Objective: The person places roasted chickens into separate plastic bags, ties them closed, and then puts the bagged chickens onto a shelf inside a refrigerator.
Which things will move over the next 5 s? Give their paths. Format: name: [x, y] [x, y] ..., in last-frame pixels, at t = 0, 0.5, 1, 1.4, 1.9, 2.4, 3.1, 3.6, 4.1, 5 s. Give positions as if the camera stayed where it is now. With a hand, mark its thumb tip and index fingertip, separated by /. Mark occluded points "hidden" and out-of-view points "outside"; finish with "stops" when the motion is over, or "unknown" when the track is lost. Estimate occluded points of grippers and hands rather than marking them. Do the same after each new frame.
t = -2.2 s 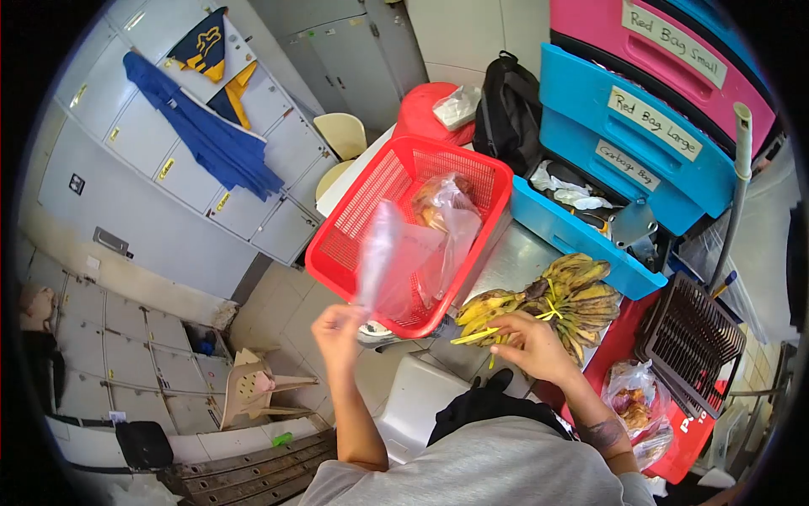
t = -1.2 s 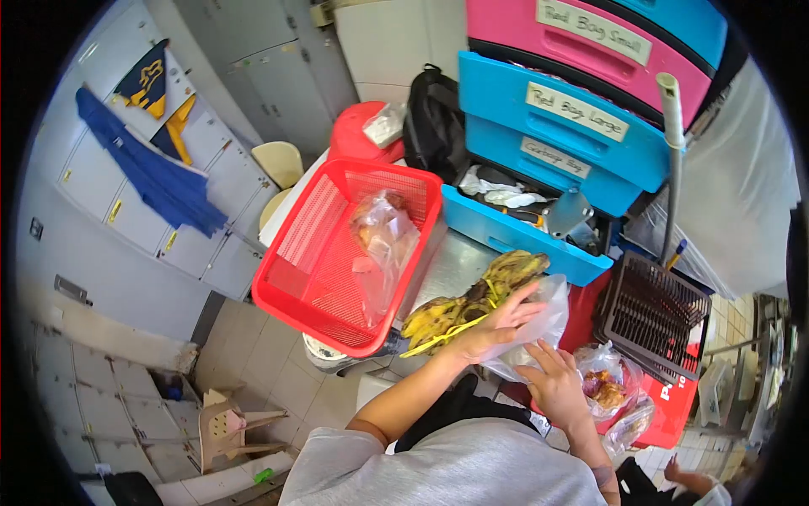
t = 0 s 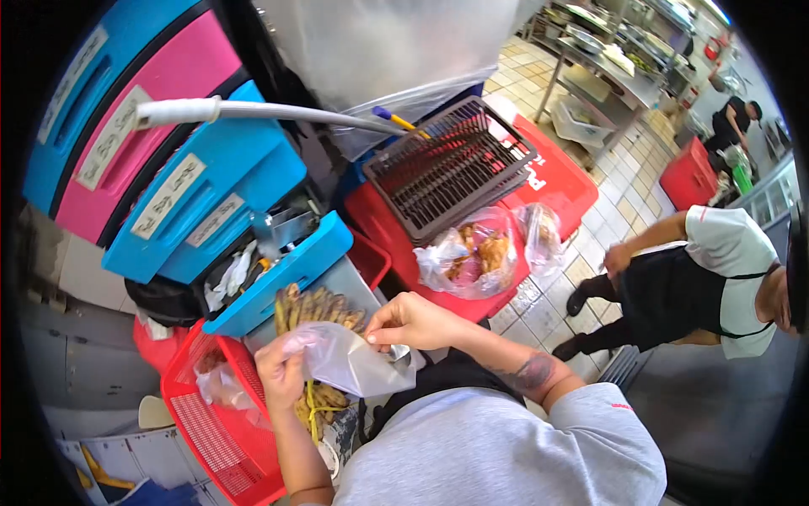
clear plastic bag: [348, 358] [389, 317] [400, 292] [442, 293] [460, 272] [459, 266] [458, 270] [474, 241] [491, 221] [531, 145]
roasted chicken: [494, 252] [494, 252] [494, 252] [494, 252] [494, 252] [493, 245] [494, 250] [509, 229] [533, 211] [539, 194]
left hand: [305, 344]/[308, 337] [351, 286]/[355, 276] [422, 298]/[420, 298] [413, 295]/[404, 292] [460, 294]/[454, 292] [456, 286]/[447, 287] [462, 288]/[451, 292] [487, 254]/[475, 253] [482, 205]/[471, 209] [544, 188]/[540, 190]
right hand: [372, 343]/[368, 337] [420, 320]/[422, 323] [437, 305]/[456, 304] [486, 284]/[480, 280] [502, 266]/[495, 260] [487, 261]/[484, 260] [502, 249]/[496, 252] [516, 223]/[499, 227] [548, 207]/[516, 209] [546, 182]/[529, 188]

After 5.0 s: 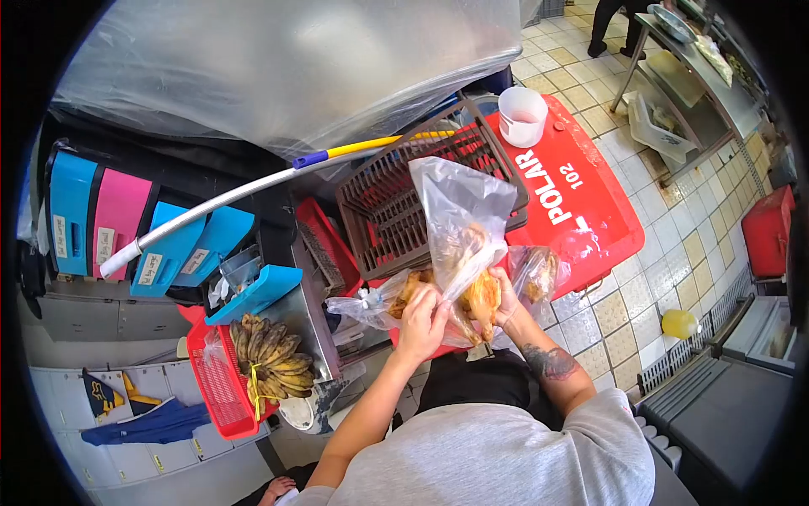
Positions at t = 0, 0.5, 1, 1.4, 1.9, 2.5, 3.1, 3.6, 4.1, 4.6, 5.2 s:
clear plastic bag: [461, 225] [494, 261] [529, 261] [543, 281] [554, 271] [557, 262] [561, 263] [568, 262] [575, 259] stops
roasted chicken: [475, 285] [494, 274] [522, 274] [550, 279] [571, 256] [570, 242] [571, 243] [575, 261] stops
left hand: [447, 302]/[439, 303] [516, 304]/[517, 298] [502, 310]/[499, 299] [495, 319]/[495, 315] [489, 342]/[496, 344] [417, 369]/[417, 365] [404, 385]/[403, 382] [351, 382]/[357, 392] [230, 375]/[232, 373] [185, 334]/[182, 338] [153, 327]/[150, 330]
right hand: [492, 269]/[466, 271] [503, 271]/[492, 269] [547, 266]/[528, 264] [568, 270]/[557, 264] [569, 246]/[577, 241] [572, 252]/[573, 244] [569, 259]/[573, 247] [511, 304]/[522, 279] [498, 294]/[509, 267] [481, 353]/[496, 330] [458, 342]/[469, 321]

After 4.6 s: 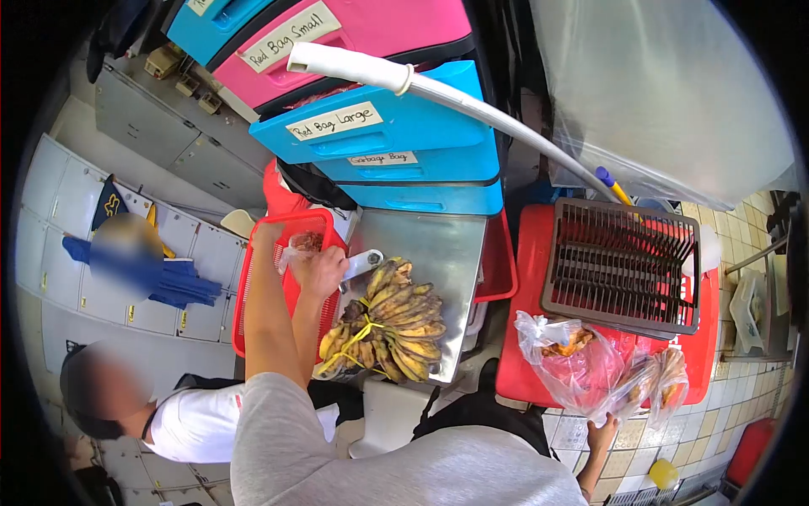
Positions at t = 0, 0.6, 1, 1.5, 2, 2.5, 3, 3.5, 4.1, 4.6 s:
clear plastic bag: [293, 263] [293, 263] [293, 263] [286, 272] [418, 406] [640, 456] [636, 490] [627, 499] [640, 460] [651, 477]
left hand: [280, 223]/[270, 224] [241, 189]/[232, 189] [299, 245]/[295, 244] [309, 276]/[308, 276] [401, 359]/[413, 337] [588, 417]/[596, 401] [531, 468]/[547, 419] [484, 453]/[485, 414] [491, 412]/[478, 407] [585, 444]/[582, 434]
right hand: [589, 426]/[610, 413] [583, 409]/[600, 396] [585, 425]/[602, 413] [593, 418]/[610, 404] [580, 379]/[581, 378] [652, 410]/[628, 408] [632, 405]/[608, 399] [623, 426]/[610, 427] [615, 408]/[613, 414] [613, 415]/[614, 417]

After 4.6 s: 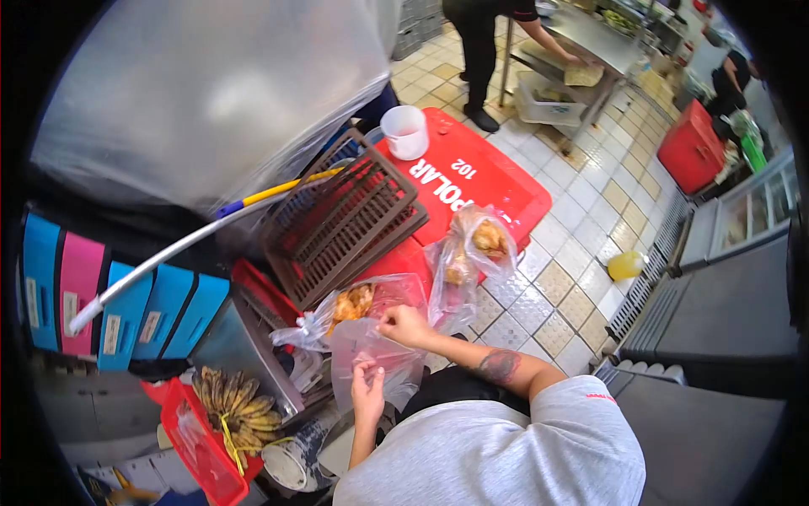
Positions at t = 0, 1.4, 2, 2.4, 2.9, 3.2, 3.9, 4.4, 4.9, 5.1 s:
clear plastic bag: [373, 358] [393, 334] [376, 330] [387, 353] [351, 381] [361, 354] [358, 349] [360, 356] [347, 336] [346, 332]
large knotted clear plastic bag: [360, 310] [360, 310] [360, 310] [360, 310] [360, 310] [360, 310] [353, 313] [330, 316] [338, 314] [338, 314]
roasted chicken: [353, 305] [353, 305] [353, 305] [353, 305] [353, 305] [347, 307] [351, 316] [380, 308] [424, 315] [403, 329]
left hand: [380, 370]/[373, 365] [372, 338]/[376, 329] [351, 349]/[347, 347] [373, 370]/[376, 364] [339, 380]/[331, 367] [334, 340]/[329, 338] [326, 331]/[334, 333] [351, 330]/[342, 321] [334, 331]/[332, 335] [339, 317]/[341, 319]
right hand: [381, 329]/[388, 328] [392, 325]/[414, 321] [406, 322]/[394, 316] [411, 322]/[409, 316] [364, 330]/[356, 322] [329, 322]/[324, 315] [344, 330]/[326, 308] [373, 308]/[368, 295] [416, 296]/[407, 309] [398, 313]/[384, 316]

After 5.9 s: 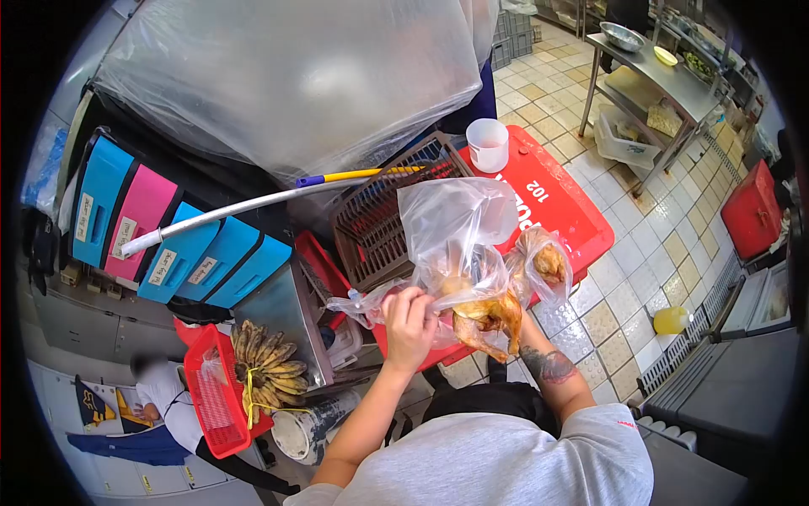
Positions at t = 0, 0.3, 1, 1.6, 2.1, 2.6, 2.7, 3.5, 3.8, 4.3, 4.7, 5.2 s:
clear plastic bag: [455, 234] [463, 233] [461, 263] [453, 302] [477, 325] [489, 286] [494, 282] [485, 298] stops
large knotted clear plastic bag: [377, 304] [377, 304] [377, 304] [377, 304] [377, 304] [377, 304] [377, 304] [398, 315] [386, 325] [394, 309] [482, 289] [703, 259]
roasted chicken: [478, 307] [485, 294] [485, 300] [469, 303] [473, 327] [482, 285] [485, 279] [475, 290] stops
roasted chicken: [411, 301] [411, 301] [411, 301] [411, 301] [411, 301] [411, 301] [411, 301] [411, 301] [413, 315] [420, 321] [478, 307] [660, 285]
left hand: [425, 310]/[431, 295] [444, 310]/[440, 303] [459, 304]/[459, 305] [463, 330]/[471, 331] [443, 306]/[448, 311] [473, 296]/[475, 294] [459, 307]/[455, 296] [404, 362]/[408, 363] [382, 375]/[385, 375] [390, 298]/[390, 299] [469, 268]/[470, 272] [700, 201]/[699, 191]
right hand: [497, 268]/[466, 275] [509, 268]/[476, 273] [507, 275]/[480, 280] [499, 291]/[472, 288] [521, 328]/[528, 296] [483, 277]/[486, 271] [484, 262]/[484, 265] [450, 323]/[454, 308] [412, 321]/[410, 309] [423, 327]/[422, 331] [459, 319]/[446, 313] [667, 289]/[652, 282]

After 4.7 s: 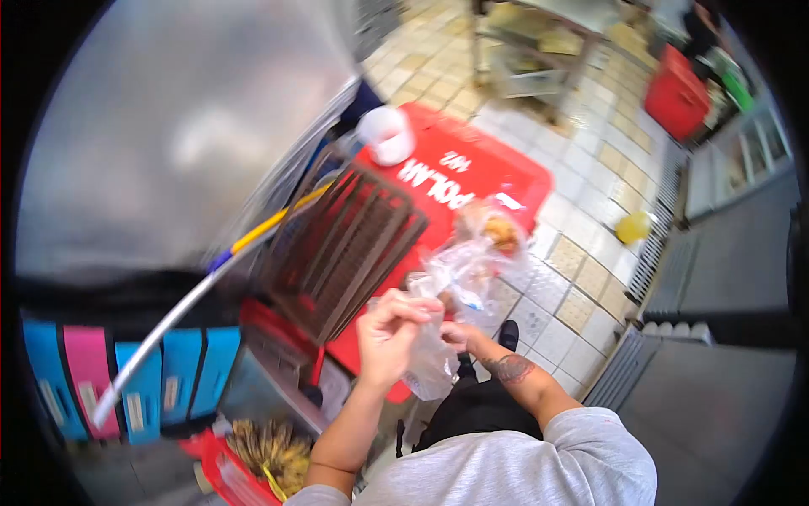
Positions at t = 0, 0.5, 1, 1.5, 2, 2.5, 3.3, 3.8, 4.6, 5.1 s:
large knotted clear plastic bag: [445, 316] [638, 190] [677, 113] [692, 79] [660, 33] [640, 9] outside outside outside [661, 4]
roasted chicken: [445, 316] [626, 219] [685, 134] [693, 91] [689, 45] [697, 44] [668, 12] [670, 13] [671, 4] [669, 6]
left hand: [422, 314]/[425, 321] [652, 125]/[648, 113] [682, 84]/[675, 94] [693, 64]/[687, 66] [648, 13]/[650, 20] outside/[631, 1] outside outside outside [646, 2]/[644, 4]
right hand: [432, 336]/[416, 334] [636, 221]/[617, 219] [693, 129]/[682, 123] [696, 93]/[686, 90] [695, 50]/[687, 47] [702, 48]/[696, 45] [673, 14]/[668, 13] [673, 15]/[670, 15] [675, 6]/[672, 7] [672, 8]/[669, 9]

